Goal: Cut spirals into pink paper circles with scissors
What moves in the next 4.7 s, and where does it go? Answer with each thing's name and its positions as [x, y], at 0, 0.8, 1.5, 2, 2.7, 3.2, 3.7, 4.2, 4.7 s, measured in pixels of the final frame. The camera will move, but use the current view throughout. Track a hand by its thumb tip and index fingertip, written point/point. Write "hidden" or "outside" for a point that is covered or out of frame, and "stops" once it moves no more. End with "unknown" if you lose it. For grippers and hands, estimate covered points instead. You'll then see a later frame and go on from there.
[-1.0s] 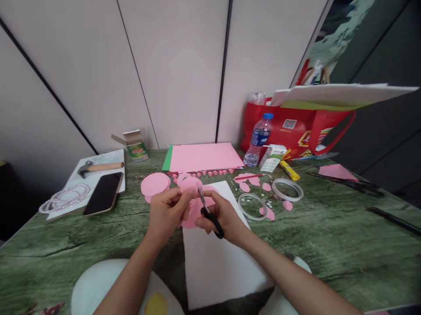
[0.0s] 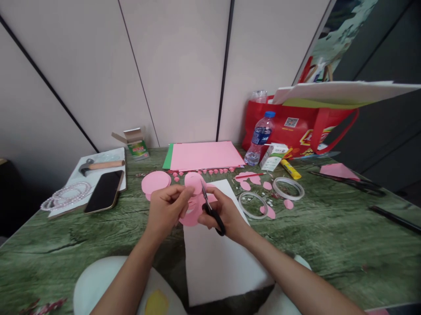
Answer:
black-handled scissors: [209, 207] [213, 203] [227, 193] [266, 170] [244, 179] [241, 180] [238, 180] [235, 181] [235, 182]
pink paper spiral: [193, 185] [195, 191] [190, 196] stops
left hand: [193, 189]/[193, 201] [193, 190]/[191, 204] [179, 185]/[177, 188] [162, 192]/[161, 184] [164, 189]/[160, 184] [165, 190]/[159, 181] [167, 188]/[159, 182] [167, 189]/[159, 183] [159, 181]/[158, 185]
right hand: [196, 224]/[199, 195] [200, 207]/[205, 192] [217, 188]/[221, 183] [257, 168]/[264, 160] [233, 176]/[237, 171] [229, 179]/[234, 173] [229, 179]/[231, 175] [225, 181]/[229, 177] [224, 182]/[228, 178]

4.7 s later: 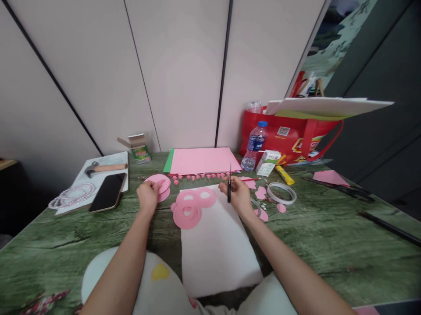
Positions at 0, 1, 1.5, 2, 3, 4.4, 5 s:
black-handled scissors: [230, 185] [222, 189] [207, 202] stops
pink paper circle: [157, 184] [199, 185] [190, 175] [188, 178] stops
left hand: [160, 183]/[159, 187] [197, 190]/[194, 205] [195, 187]/[194, 197] [198, 188]/[196, 202] [200, 191]/[196, 206] stops
right hand: [219, 185]/[224, 181] [208, 193]/[213, 185] [195, 214]/[197, 201] [194, 216]/[200, 199] [194, 212]/[201, 198] stops

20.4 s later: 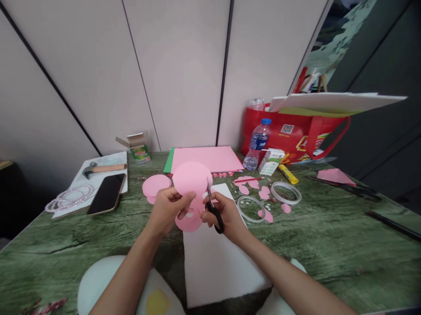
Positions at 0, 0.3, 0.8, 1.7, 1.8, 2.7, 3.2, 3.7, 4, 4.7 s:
right hand: [197, 216]/[205, 206] [196, 218]/[204, 207] [197, 220]/[204, 200] [197, 218]/[205, 203] [198, 216]/[206, 204] [198, 216]/[208, 195] stops

